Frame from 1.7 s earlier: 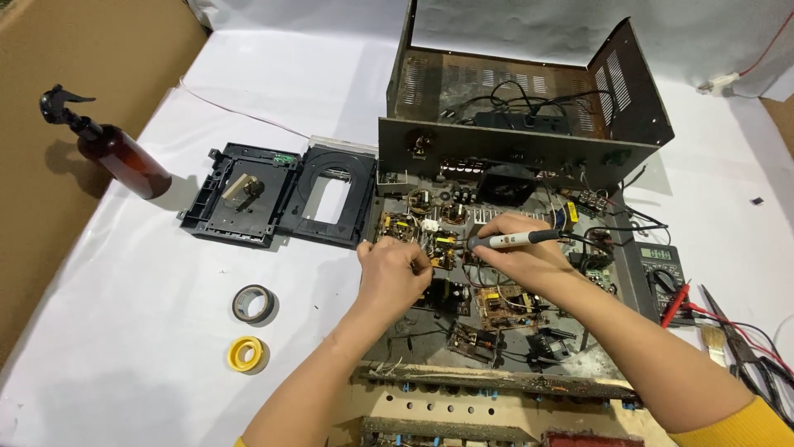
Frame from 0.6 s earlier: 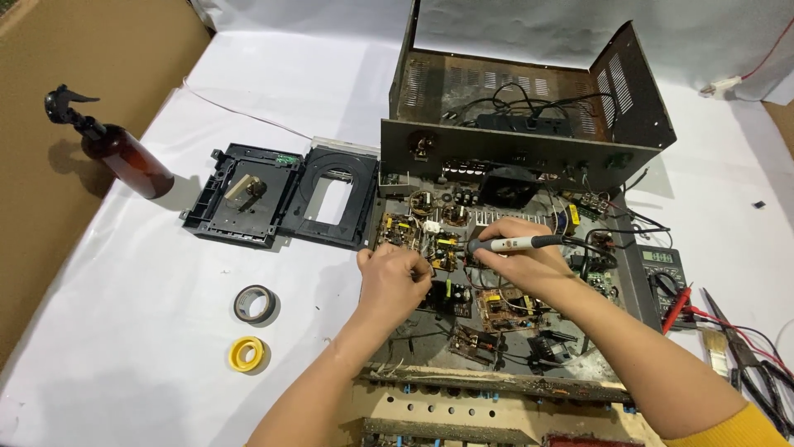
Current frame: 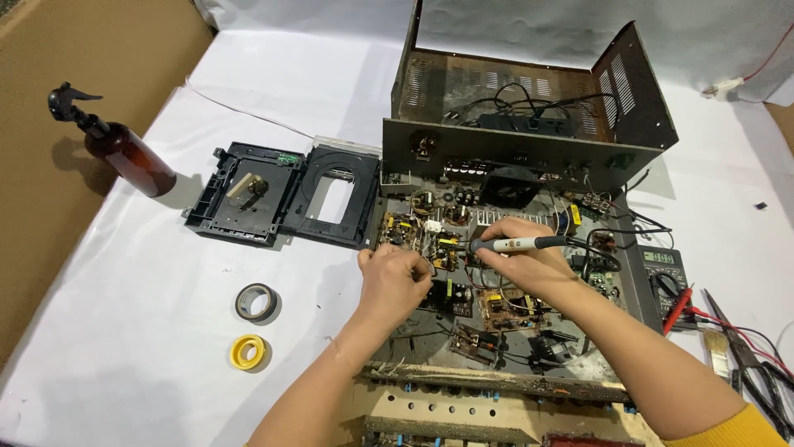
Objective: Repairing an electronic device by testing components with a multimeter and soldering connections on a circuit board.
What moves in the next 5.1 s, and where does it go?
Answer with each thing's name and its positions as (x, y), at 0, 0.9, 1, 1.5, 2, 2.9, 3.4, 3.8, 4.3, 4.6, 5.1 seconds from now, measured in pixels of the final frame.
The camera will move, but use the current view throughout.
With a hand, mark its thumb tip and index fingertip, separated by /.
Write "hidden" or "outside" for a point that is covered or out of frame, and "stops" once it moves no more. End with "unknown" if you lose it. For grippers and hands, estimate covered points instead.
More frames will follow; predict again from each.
white and gray soldering iron: (514, 245) (512, 251) (512, 252) (512, 249) (525, 245) (476, 263) (477, 257) (475, 255) (479, 257) stops
thin solder wire: (434, 264) (436, 274) (436, 274) (437, 274) (421, 283) stops
left hand: (426, 274)/(425, 279) (425, 289)/(424, 292) (423, 289)/(424, 293) (423, 288)/(425, 293) (412, 288)/(410, 291) stops
right hand: (483, 249)/(482, 240) (481, 255)/(477, 248) (480, 255)/(478, 248) (482, 253)/(479, 247) (482, 255)/(481, 244) (445, 260)/(445, 259) (446, 260)/(449, 257) stops

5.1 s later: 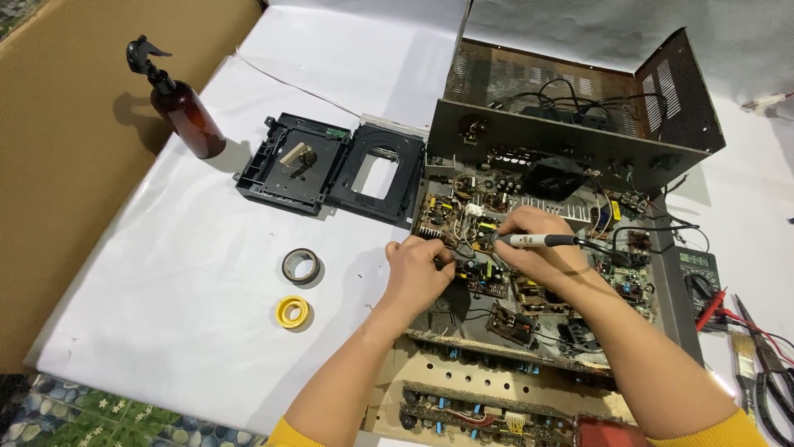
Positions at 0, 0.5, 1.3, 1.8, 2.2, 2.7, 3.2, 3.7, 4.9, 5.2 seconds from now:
white and gray soldering iron: (530, 240) (537, 235) (511, 223) (509, 225) (510, 222) (514, 219) (521, 214) (532, 205) (515, 250) (517, 249)
thin solder wire: (458, 258) (452, 254) (433, 243) (434, 243) (436, 237) (432, 233) (432, 233) (427, 212) (474, 220) (477, 223)
left hand: (454, 264)/(446, 268) (446, 259)/(443, 261) (428, 248)/(424, 251) (429, 248)/(425, 251) (425, 242)/(425, 243) (420, 239)/(421, 239) (420, 238)/(420, 239) (415, 217)/(414, 217) (471, 222)/(464, 217) (475, 226)/(467, 224)
right hand: (494, 236)/(499, 236) (499, 236)/(502, 235) (478, 223)/(478, 216) (474, 224)/(476, 217) (476, 223)/(476, 215) (479, 227)/(478, 216) (485, 225)/(485, 216) (490, 217)/(493, 199) (476, 221)/(474, 213) (476, 224)/(476, 221)

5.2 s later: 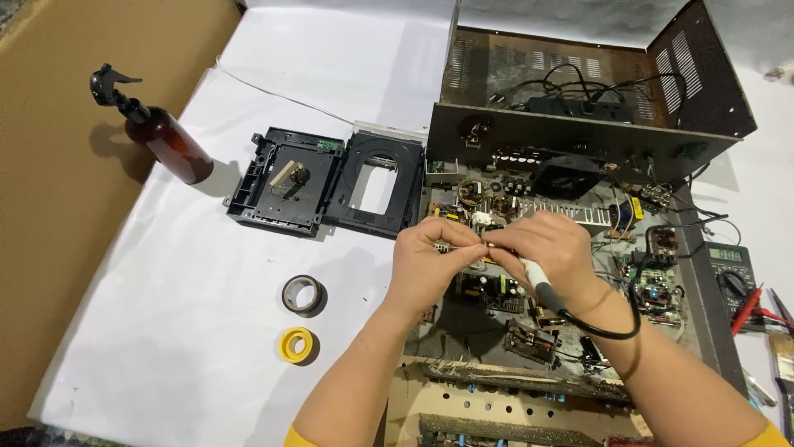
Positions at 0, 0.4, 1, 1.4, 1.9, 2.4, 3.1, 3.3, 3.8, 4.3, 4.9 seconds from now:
white and gray soldering iron: (533, 273) (514, 286) (601, 213) (550, 217) (538, 221) (535, 223) (534, 226) (538, 221) (525, 221) stops
thin solder wire: (486, 246) (469, 251) (433, 227) (440, 225) (437, 224) (436, 223) (437, 223) (432, 220) stops
left hand: (485, 250)/(476, 247) (457, 251)/(445, 250) (418, 229)/(412, 232) (424, 228)/(425, 224) (423, 226)/(422, 222) (423, 227)/(420, 223) (424, 225)/(421, 222) (419, 225)/(416, 221) (412, 222)/(408, 218) stops
right hand: (485, 247)/(486, 242) (482, 248)/(492, 251) (551, 199)/(544, 206) (504, 225)/(509, 211) (496, 225)/(500, 212) (495, 225)/(498, 214) (494, 229)/(495, 219) (498, 224)/(498, 215) (485, 226)/(489, 211) stops

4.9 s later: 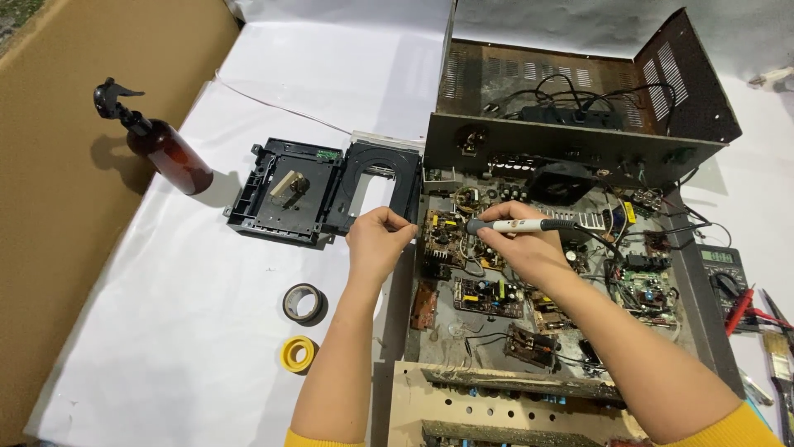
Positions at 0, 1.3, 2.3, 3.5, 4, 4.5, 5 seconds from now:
white and gray soldering iron: (517, 226) (500, 236) (501, 238) (498, 242) (542, 229) (575, 193) (567, 171)
thin solder wire: (424, 226) (426, 225) (421, 225) (422, 226) (424, 223) (439, 190) (460, 147)
left hand: (409, 229)/(408, 226) (416, 229)/(413, 230) (408, 230)/(408, 230) (409, 228)/(407, 229) (408, 231)/(410, 228) (426, 197)/(425, 194) (448, 156)/(446, 156)
right hand: (481, 231)/(483, 218) (473, 236)/(469, 223) (470, 237)/(467, 224) (468, 241)/(463, 229) (492, 227)/(497, 219) (517, 199)/(527, 181) (527, 164)/(538, 153)

